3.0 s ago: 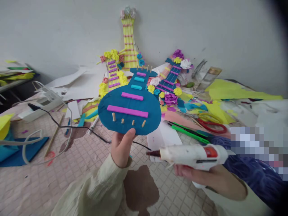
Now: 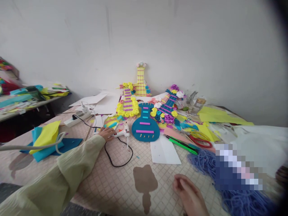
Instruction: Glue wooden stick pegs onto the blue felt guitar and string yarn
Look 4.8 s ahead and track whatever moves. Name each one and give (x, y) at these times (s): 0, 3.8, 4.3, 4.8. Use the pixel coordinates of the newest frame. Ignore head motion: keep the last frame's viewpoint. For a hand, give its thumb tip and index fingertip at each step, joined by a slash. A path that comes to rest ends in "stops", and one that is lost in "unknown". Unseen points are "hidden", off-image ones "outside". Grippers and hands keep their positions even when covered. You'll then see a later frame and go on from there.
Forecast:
green utility knife: (182, 145) (193, 140) (203, 156) (221, 179)
right hand: (182, 181)/(176, 177) (188, 144)/(189, 137) (204, 150)/(198, 145) (217, 179)/(220, 160)

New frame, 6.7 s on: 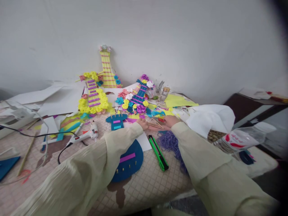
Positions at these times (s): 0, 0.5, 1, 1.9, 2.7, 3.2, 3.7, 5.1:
blue felt guitar with wooden pegs: (126, 155) (126, 155) (126, 155) (126, 155) (126, 155) (123, 152) (117, 148) (106, 160)
pink paper strip: (153, 126) (152, 123) (151, 117) (152, 146) (172, 114) stops
purple paper scrap: (131, 121) (131, 121) (131, 121) (131, 121) (131, 121) (130, 121) (158, 108) (161, 111)
left hand: (147, 129)/(149, 125) (144, 116)/(145, 117) (133, 101)/(137, 98) (132, 145)/(137, 130) (96, 180)/(97, 165) (103, 169)/(97, 159) (95, 165)/(89, 155) (76, 184)/(69, 172)
right hand: (163, 124)/(164, 122) (164, 118)/(164, 116) (159, 119)/(157, 119) (153, 135)/(151, 134) (154, 129)/(152, 129) (134, 123)/(133, 120) (159, 110)/(160, 108) (145, 128)/(146, 129)

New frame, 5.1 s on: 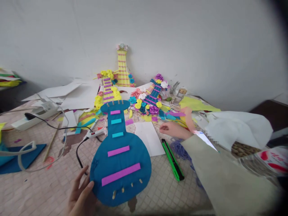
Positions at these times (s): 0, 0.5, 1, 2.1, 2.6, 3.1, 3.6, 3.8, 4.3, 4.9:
blue felt guitar with wooden pegs: (120, 160) (125, 161) (130, 161) (137, 151) (137, 153) (137, 153) (137, 153) (137, 153) (138, 155) (142, 174)
green utility knife: (172, 160) (172, 160) (172, 160) (165, 139) stops
small purple paper scrap: (129, 122) (129, 122) (174, 114) (171, 114) stops
right hand: (159, 131)/(159, 132) (129, 120)/(129, 118) (176, 110)/(176, 109) (168, 139)/(169, 141) (151, 210)/(140, 202) (195, 204)/(161, 193) (174, 158)/(173, 147) (152, 139)/(150, 139) (143, 136)/(143, 139) (145, 148)/(145, 149)

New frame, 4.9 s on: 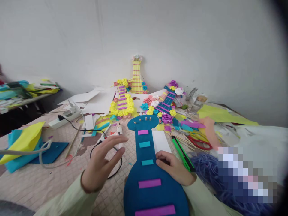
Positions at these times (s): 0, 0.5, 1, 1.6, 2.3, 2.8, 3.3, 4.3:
blue felt guitar with wooden pegs: (151, 191) (153, 200) (153, 202) (153, 202) (153, 201) (153, 201) (154, 201) (157, 163)
left hand: (122, 150)/(127, 141) (134, 120)/(134, 120) (134, 128)/(132, 122) (131, 125)/(132, 124) (140, 122)/(139, 123) (143, 122)/(143, 122) (141, 112)/(139, 116) (142, 198)/(148, 187)
right hand: (156, 160)/(156, 162) (156, 167)/(156, 167) (154, 169)/(156, 168) (154, 169)/(156, 168) (154, 168)/(155, 167) (154, 169)/(155, 168) (154, 166)/(155, 166) (167, 144)/(165, 143)

